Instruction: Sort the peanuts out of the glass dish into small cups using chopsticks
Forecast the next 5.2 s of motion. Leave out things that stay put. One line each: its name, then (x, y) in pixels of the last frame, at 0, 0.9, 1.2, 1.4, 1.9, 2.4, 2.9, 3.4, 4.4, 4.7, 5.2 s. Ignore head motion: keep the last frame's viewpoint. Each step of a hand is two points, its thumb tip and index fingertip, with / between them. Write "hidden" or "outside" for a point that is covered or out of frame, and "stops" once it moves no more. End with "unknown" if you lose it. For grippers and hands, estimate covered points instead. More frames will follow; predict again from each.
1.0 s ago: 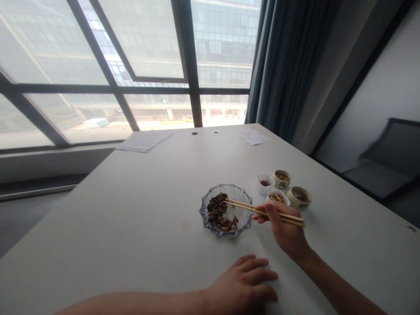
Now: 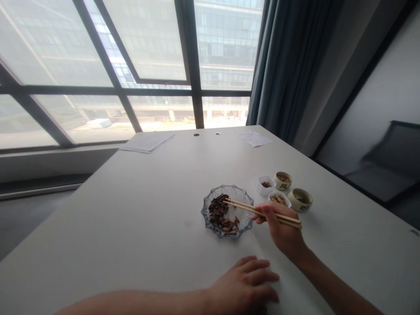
pair of wooden chopsticks: (263, 212) (260, 213) (262, 213) (296, 217) (376, 227) (290, 222) (289, 236) (287, 240) (287, 220) (259, 211) (284, 208)
dark sunflower seed: hidden hidden (225, 200) (244, 192) (305, 189) hidden hidden hidden hidden hidden hidden
left hand: outside/(275, 301) (274, 314)/(275, 301) outside/(275, 301) outside/(275, 302) (264, 306)/(272, 299) (267, 314)/(278, 297) outside/(285, 304) (268, 312)/(281, 297) outside/(281, 303) outside/(276, 302) (271, 314)/(278, 300)
right hand: (262, 204)/(255, 211) (257, 207)/(251, 214) (261, 204)/(254, 211) (298, 205)/(287, 209) (384, 212)/(361, 216) (305, 227)/(287, 221) (301, 248)/(282, 239) (299, 251)/(280, 242) (288, 211)/(276, 218) (256, 208)/(254, 222) (287, 198)/(274, 203)

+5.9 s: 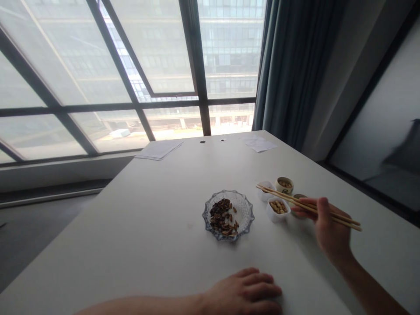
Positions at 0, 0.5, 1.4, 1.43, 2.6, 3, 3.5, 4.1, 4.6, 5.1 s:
pair of wooden chopsticks: (308, 207) (269, 225) (308, 200) (307, 200) (264, 223) (265, 223) (323, 202) (354, 201) (340, 203) (335, 203)
dark sunflower seed: hidden hidden hidden hidden hidden hidden (269, 183) (304, 195) (298, 199) hidden
left hand: outside/(278, 310) outside/(277, 308) outside/(284, 304) stops
right hand: (318, 197)/(301, 201) (268, 216)/(262, 223) (311, 190)/(301, 194) (310, 190)/(300, 194) (264, 218)/(256, 221) (267, 214)/(259, 218) (322, 191)/(312, 196) (349, 184)/(341, 195) (332, 189)/(330, 197) (325, 195)/(323, 199)

